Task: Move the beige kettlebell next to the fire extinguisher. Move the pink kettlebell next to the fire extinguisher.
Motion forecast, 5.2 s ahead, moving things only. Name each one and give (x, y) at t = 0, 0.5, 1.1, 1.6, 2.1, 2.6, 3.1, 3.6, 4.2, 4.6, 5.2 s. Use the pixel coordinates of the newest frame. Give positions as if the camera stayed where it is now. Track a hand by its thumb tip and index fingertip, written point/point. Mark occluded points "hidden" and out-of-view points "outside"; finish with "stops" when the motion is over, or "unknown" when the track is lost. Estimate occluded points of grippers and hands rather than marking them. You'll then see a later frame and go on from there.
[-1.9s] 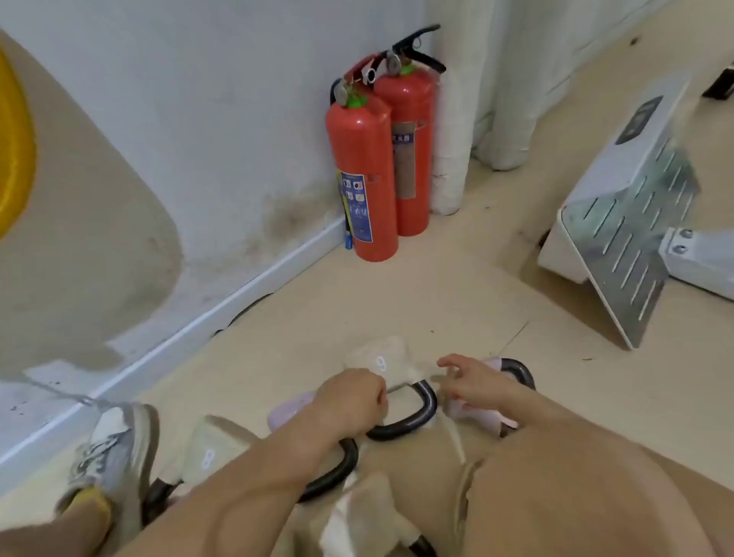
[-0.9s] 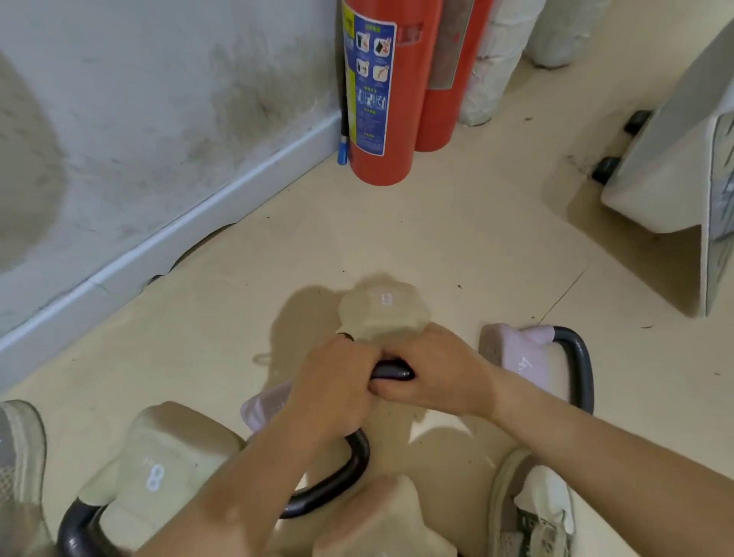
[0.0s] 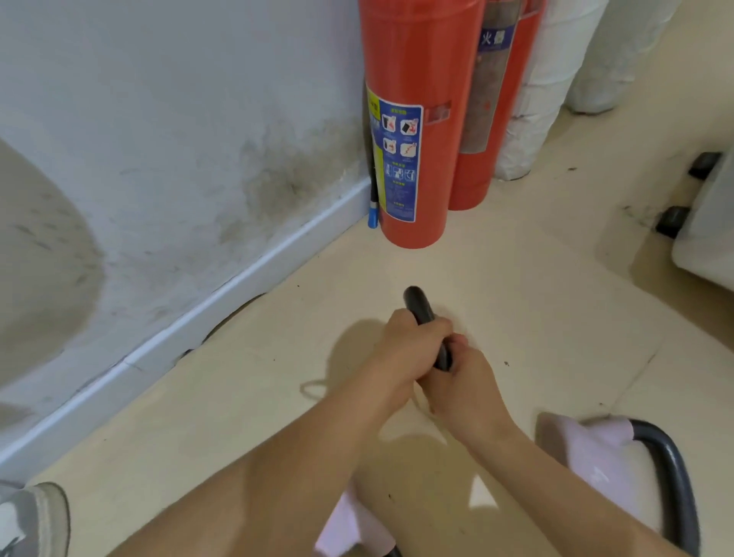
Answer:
beige 6 kg kettlebell: (429, 348) (334, 287) (326, 276) (322, 265) (318, 259) (326, 266) stops
pink 4 kg kettlebell: (608, 473) (608, 473) (608, 473) (608, 473) (608, 473) (608, 473) (608, 473) (608, 478) (590, 480) (569, 468) (492, 456)
left hand: (448, 323)/(440, 327) (346, 250)/(347, 260) (327, 226)/(333, 228) (319, 218)/(316, 228) (317, 202)/(299, 226) (314, 216)/(316, 211) (370, 306)/(388, 297) (606, 519)/(600, 504) (679, 498)/(685, 490) (685, 470)/(666, 464) (515, 408)/(500, 429)
right hand: (416, 359)/(419, 354) (326, 281)/(327, 280) (315, 255)/(314, 261) (305, 242)/(322, 253) (315, 238)/(330, 244) (317, 245)/(334, 237) (404, 312)/(384, 308) (671, 478)/(667, 444) (669, 505)/(717, 534) (682, 485)/(611, 438) (520, 486)/(535, 492)

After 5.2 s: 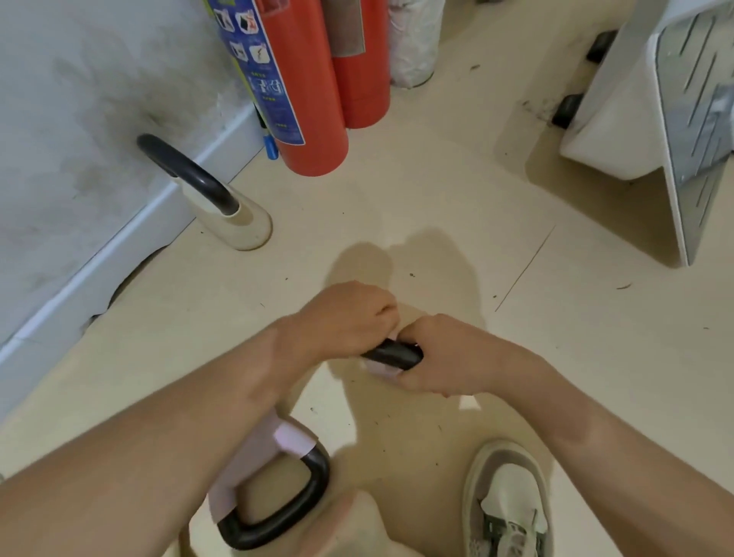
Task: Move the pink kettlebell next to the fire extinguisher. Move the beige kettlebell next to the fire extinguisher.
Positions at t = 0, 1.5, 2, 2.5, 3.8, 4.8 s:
pink 4 kg kettlebell: (384, 356) (298, 190) (267, 170) (246, 161) (252, 155) (252, 155)
left hand: (395, 310)/(384, 331) (268, 158)/(280, 160) (233, 140)/(251, 142) (207, 118)/(213, 118) (205, 192)/(202, 155) outside
right hand: (396, 375)/(409, 377) (314, 195)/(314, 200) (263, 163)/(274, 169) (256, 161)/(261, 163) (205, 219)/(207, 207) outside

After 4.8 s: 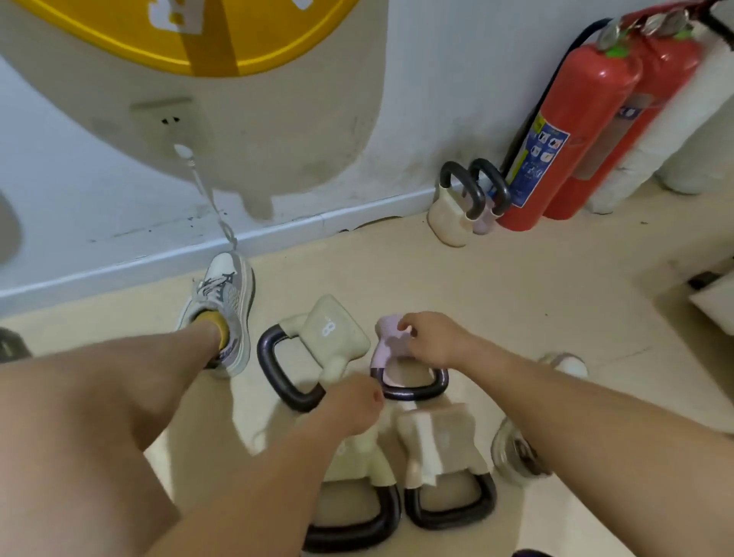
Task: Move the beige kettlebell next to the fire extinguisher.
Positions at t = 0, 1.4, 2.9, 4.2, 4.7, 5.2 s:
beige 8 kg kettlebell: (315, 347) (312, 342) (386, 230) (430, 208) (428, 200) (427, 202)
left hand: (375, 394)/(377, 401) (298, 374)/(279, 385) (390, 206)/(402, 222) (438, 173)/(443, 186) (430, 162)/(436, 183) (431, 163)/(433, 182)
right hand: (403, 338)/(402, 329) (305, 402)/(298, 365) (375, 227)/(374, 230) (435, 220)/(442, 225) (433, 212)/(438, 212) (433, 211)/(434, 209)

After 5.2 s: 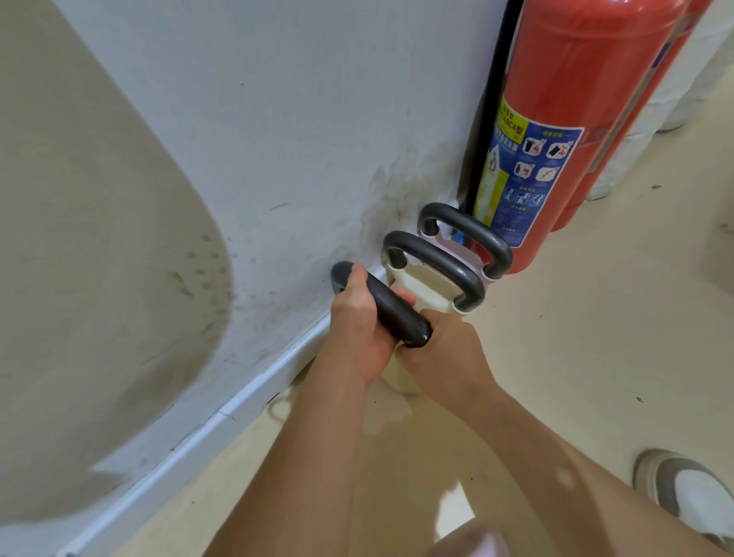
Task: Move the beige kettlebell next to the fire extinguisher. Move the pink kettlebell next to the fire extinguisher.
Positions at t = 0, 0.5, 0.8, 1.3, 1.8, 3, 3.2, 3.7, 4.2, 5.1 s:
pink 4 kg kettlebell: (470, 542) (470, 542) (470, 542) (470, 542) (470, 542) outside outside (465, 511) (438, 485) (347, 373)
left hand: (370, 263)/(384, 282) (374, 259)/(377, 297) (378, 261)/(387, 301) (411, 308)/(398, 282) (395, 425)/(425, 380) outside outside (468, 497)/(486, 521) (400, 441)/(441, 457) (324, 339)/(340, 342)
right hand: (410, 344)/(417, 351) (415, 338)/(415, 333) (415, 342)/(421, 335) (402, 315)/(409, 314) (417, 338)/(402, 307) outside outside outside (423, 495)/(442, 536) (372, 402)/(364, 371)

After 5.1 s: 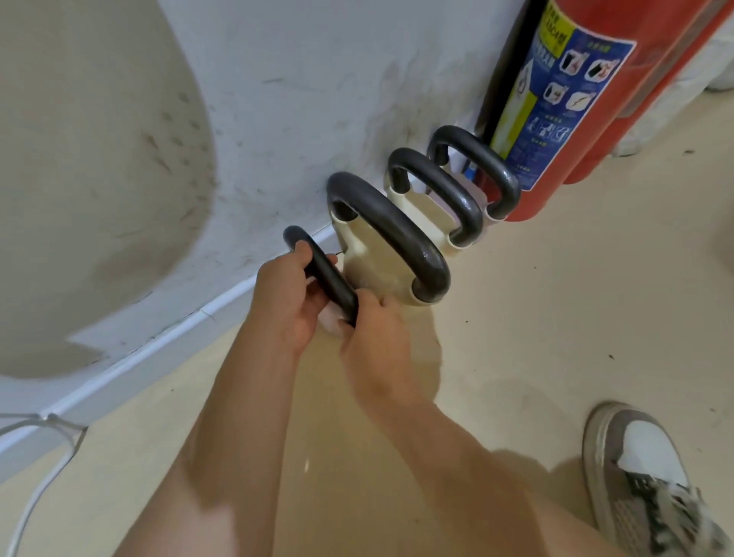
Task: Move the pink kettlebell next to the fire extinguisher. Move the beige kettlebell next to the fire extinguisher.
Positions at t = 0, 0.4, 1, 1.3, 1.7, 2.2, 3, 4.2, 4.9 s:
pink 4 kg kettlebell: (330, 293) (328, 287) (328, 289) (331, 289) (323, 275) stops
left hand: (309, 248)/(326, 255) (318, 248)/(327, 258) (313, 254)/(319, 261) (314, 249)/(324, 265) (338, 298)/(351, 312) (421, 502)/(435, 500) outside outside outside
right hand: (350, 316)/(347, 288) (354, 309)/(347, 286) (339, 309)/(344, 299) (325, 309)/(342, 313) (347, 355)/(354, 301) (418, 521)/(400, 474) outside outside outside

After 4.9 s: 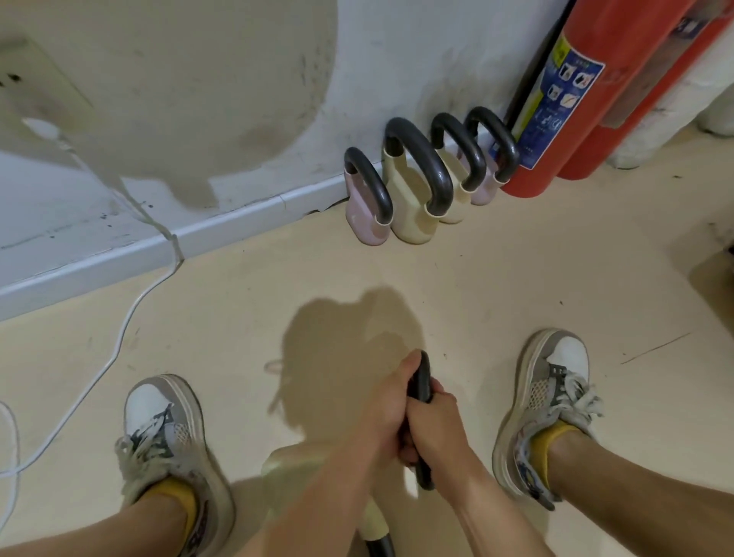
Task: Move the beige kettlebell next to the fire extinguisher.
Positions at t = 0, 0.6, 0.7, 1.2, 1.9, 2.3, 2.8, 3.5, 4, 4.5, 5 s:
beige 6 kg kettlebell: (417, 423) (358, 293) (354, 269) (327, 217) (331, 209) (331, 210) (327, 210) (321, 205) (320, 224) stops
beige 8 kg kettlebell: (321, 494) (321, 494) (321, 494) (321, 494) (321, 494) (321, 494) (321, 494) (321, 494) (321, 494) (329, 512) (307, 463)
left hand: (424, 352)/(444, 392) (361, 246)/(364, 263) (355, 227)/(361, 239) (320, 170)/(335, 181) (320, 155)/(331, 174) (318, 156)/(334, 179) (320, 163)/(318, 174) (321, 250)/(330, 245) (309, 527)/(324, 535) outside outside
right hand: (402, 393)/(393, 394) (347, 280)/(338, 279) (342, 254)/(335, 254) (314, 204)/(315, 203) (325, 208)/(330, 212) (325, 206)/(326, 202) (327, 209)/(336, 207) (327, 245)/(326, 228) (345, 478)/(355, 428) (371, 493)/(365, 461) outside

